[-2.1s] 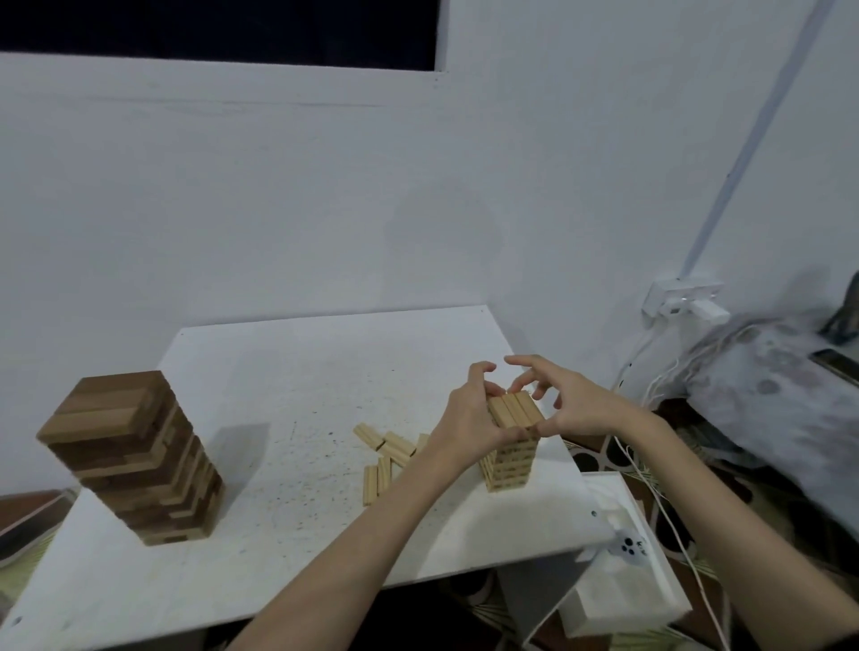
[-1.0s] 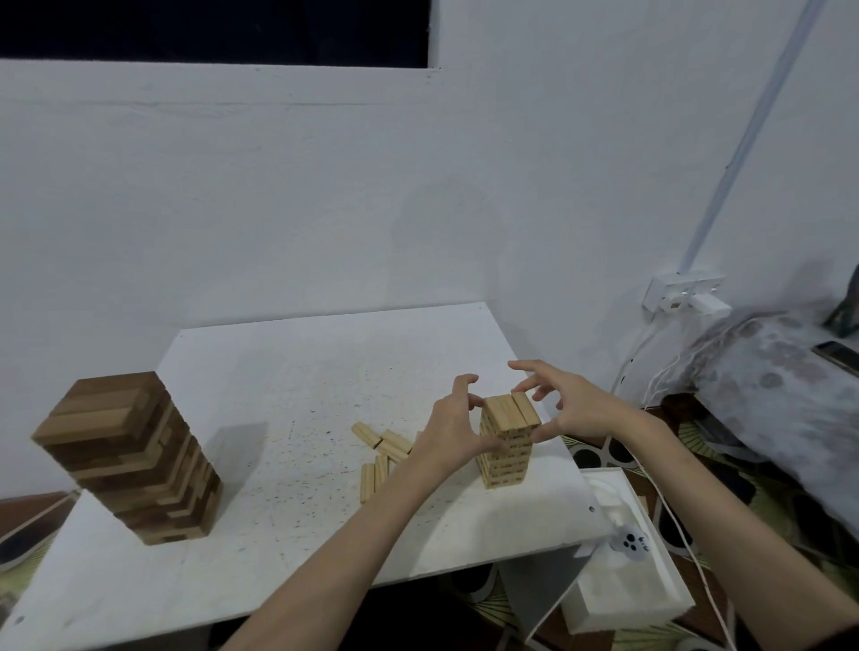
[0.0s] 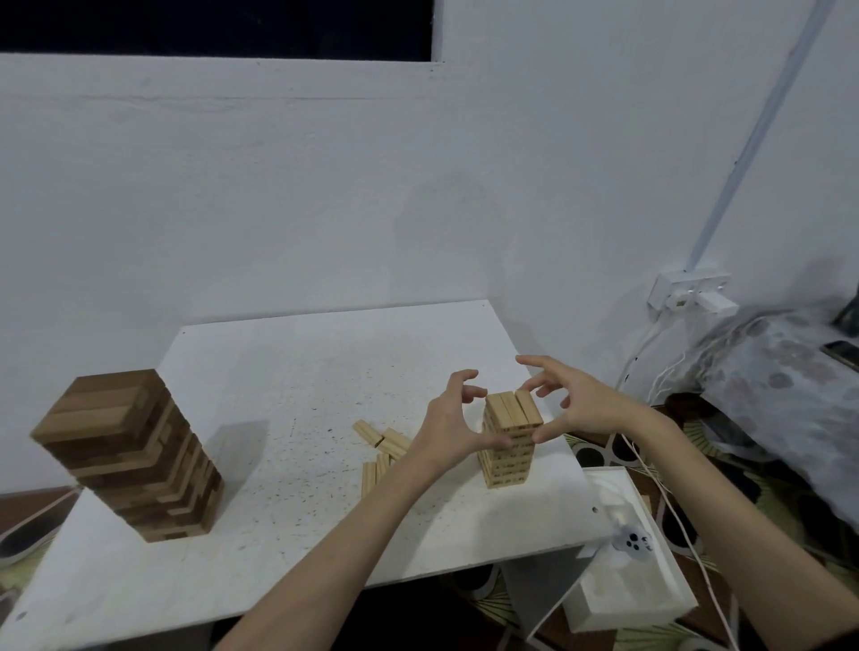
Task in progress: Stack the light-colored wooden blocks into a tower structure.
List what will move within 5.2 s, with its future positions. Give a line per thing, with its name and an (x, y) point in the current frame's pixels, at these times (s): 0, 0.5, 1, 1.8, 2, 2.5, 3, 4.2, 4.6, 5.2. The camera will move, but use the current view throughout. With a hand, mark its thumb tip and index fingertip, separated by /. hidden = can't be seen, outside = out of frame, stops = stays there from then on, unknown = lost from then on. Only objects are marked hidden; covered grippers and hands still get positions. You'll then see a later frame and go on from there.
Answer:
set of three light wooden blocks: (374, 472) (374, 472) (374, 472) (374, 472) (374, 472) (374, 472) (374, 472) (367, 476) (349, 477) (344, 470)
left hand: (516, 442)/(477, 372) (514, 438)/(476, 370) (505, 441)/(469, 375) (517, 446)/(477, 374) (515, 444)/(476, 375) (517, 436)/(477, 369) (520, 435)/(477, 366) (335, 467)/(329, 455) (344, 463)/(331, 463) (372, 480)/(329, 443)
right hand: (529, 440)/(515, 361) (527, 432)/(514, 360) (532, 438)/(515, 364) (530, 444)/(512, 366) (529, 445)/(509, 368) (526, 436)/(509, 359) (520, 436)/(502, 357) (367, 497)/(375, 459) (348, 498)/(362, 455) (388, 475)/(374, 429)

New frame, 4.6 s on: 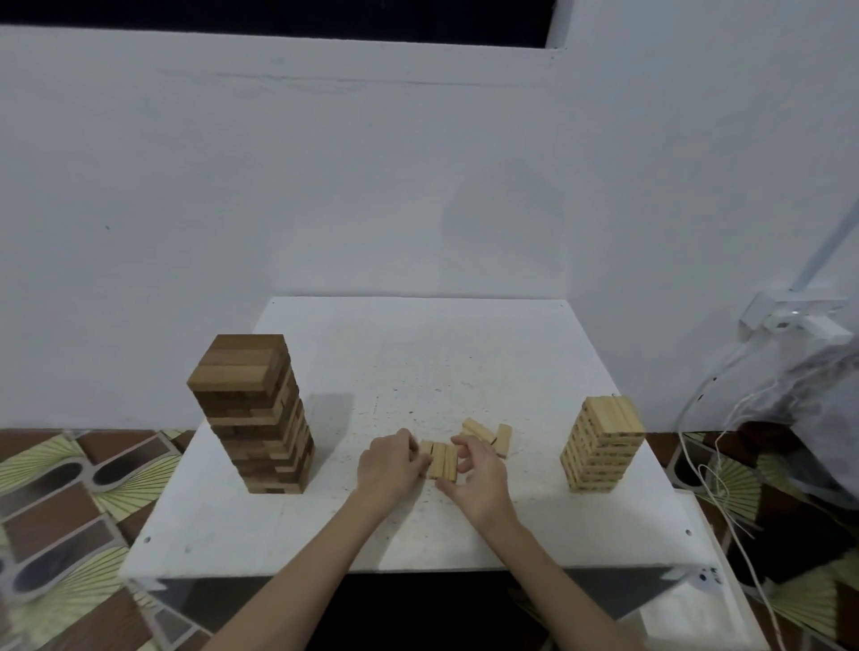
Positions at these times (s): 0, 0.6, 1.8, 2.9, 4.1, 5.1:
set of three light wooden blocks: (439, 460) (438, 454) (418, 457) (433, 414) (620, 401) (621, 411)
left hand: (429, 446)/(414, 444) (458, 467)/(415, 425) (416, 477)/(390, 422) (421, 433)/(398, 404) (612, 422)/(575, 386) (593, 393)/(639, 407)
right hand: (432, 480)/(446, 441) (470, 464)/(458, 417) (438, 467)/(444, 433) (457, 426)/(464, 395) (642, 422)/(653, 384) (679, 397)/(630, 403)

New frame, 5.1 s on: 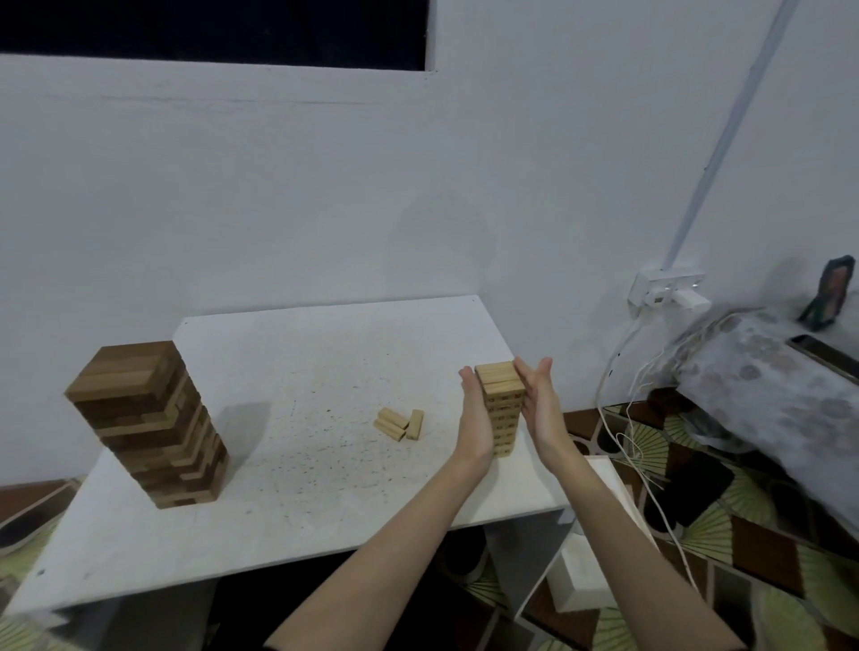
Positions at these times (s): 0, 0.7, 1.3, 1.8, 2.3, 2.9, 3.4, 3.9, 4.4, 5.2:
set of three light wooden blocks: (399, 424) (399, 424) (399, 424) (399, 424) (399, 424) (401, 425) (391, 427) (365, 434) (331, 443) (331, 446)
left hand: (469, 363)/(515, 373) (472, 361)/(514, 367) (503, 411)/(484, 339) (500, 410)/(486, 339) (444, 364)/(424, 337) (392, 431)/(396, 402) (370, 429)/(385, 403) (345, 437)/(353, 412) (327, 451)/(309, 408) (327, 467)/(322, 411)
right hand: (537, 357)/(499, 367) (545, 355)/(508, 352) (511, 412)/(490, 327) (514, 407)/(493, 328) (462, 365)/(448, 317) (413, 428)/(409, 420) (397, 421)/(406, 393) (353, 455)/(377, 400) (333, 475)/(345, 401) (336, 465)/(337, 403)

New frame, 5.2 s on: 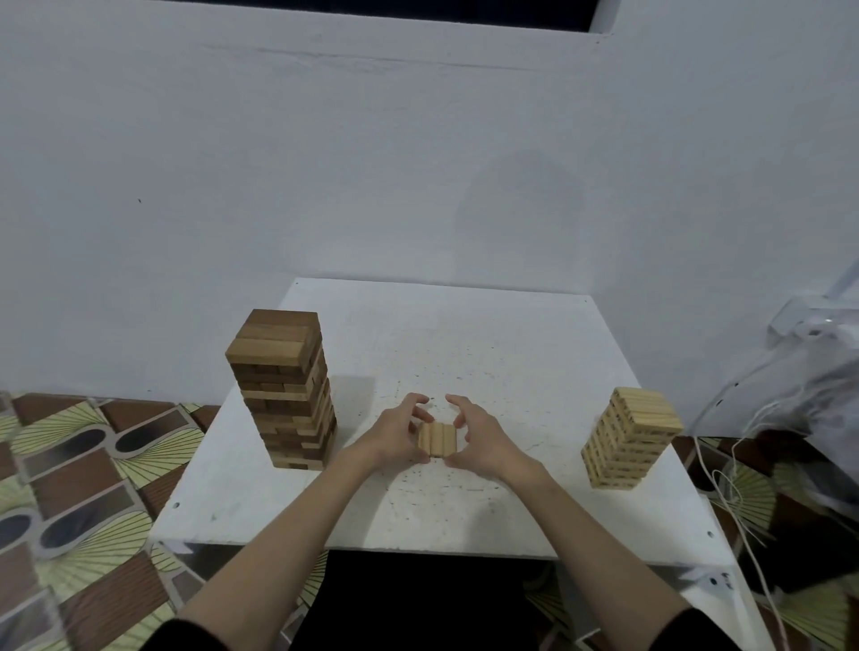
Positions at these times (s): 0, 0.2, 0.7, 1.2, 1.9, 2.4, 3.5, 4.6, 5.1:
set of three light wooden blocks: (438, 439) (438, 440) (436, 438) (448, 425) (598, 364) (652, 403) stops
left hand: (432, 460)/(430, 401) (434, 465)/(428, 400) (435, 464)/(429, 399) (451, 448)/(440, 385) (603, 388)/(576, 315) (676, 425)/(635, 351) (639, 394)/(680, 412) (654, 437)/(632, 366) (656, 441)/(629, 357)
right hand: (442, 460)/(446, 394) (439, 467)/(447, 393) (438, 463)/(441, 391) (447, 443)/(448, 379) (600, 388)/(595, 307) (656, 427)/(648, 351) (710, 402)/(657, 383) (660, 442)/(633, 350) (650, 438)/(627, 350)

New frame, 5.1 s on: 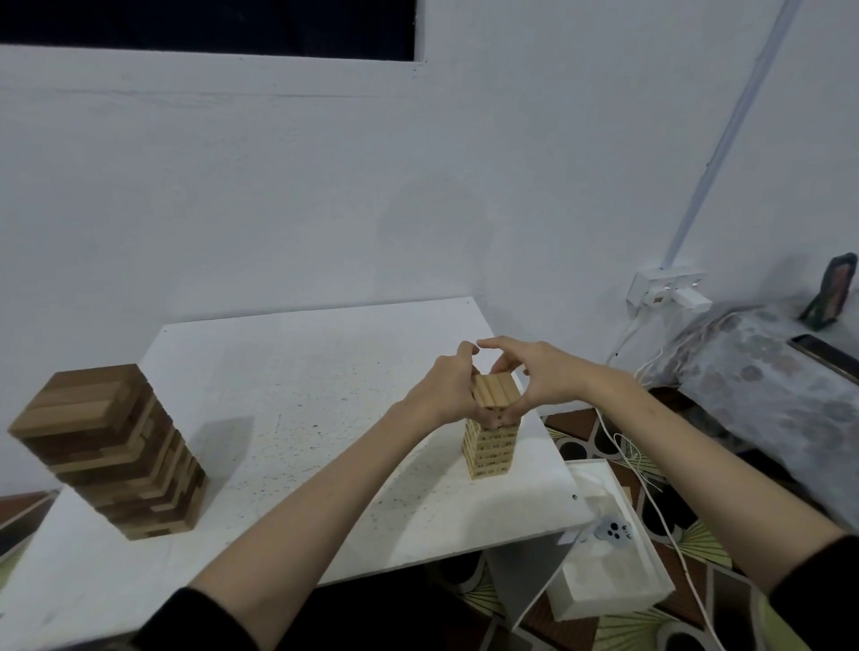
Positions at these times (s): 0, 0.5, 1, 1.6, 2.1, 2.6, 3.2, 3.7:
left hand: (501, 424)/(476, 351) (444, 305)/(434, 368) (446, 308)/(440, 362) (453, 319)/(445, 374) (439, 328)/(428, 348) (446, 317)/(445, 367) (500, 422)/(462, 348) (503, 420)/(473, 344)
right hand: (500, 422)/(476, 345) (519, 310)/(527, 348) (519, 301)/(524, 353) (521, 304)/(524, 358) (531, 309)/(542, 329) (536, 304)/(527, 349) (516, 431)/(502, 338) (507, 423)/(488, 338)

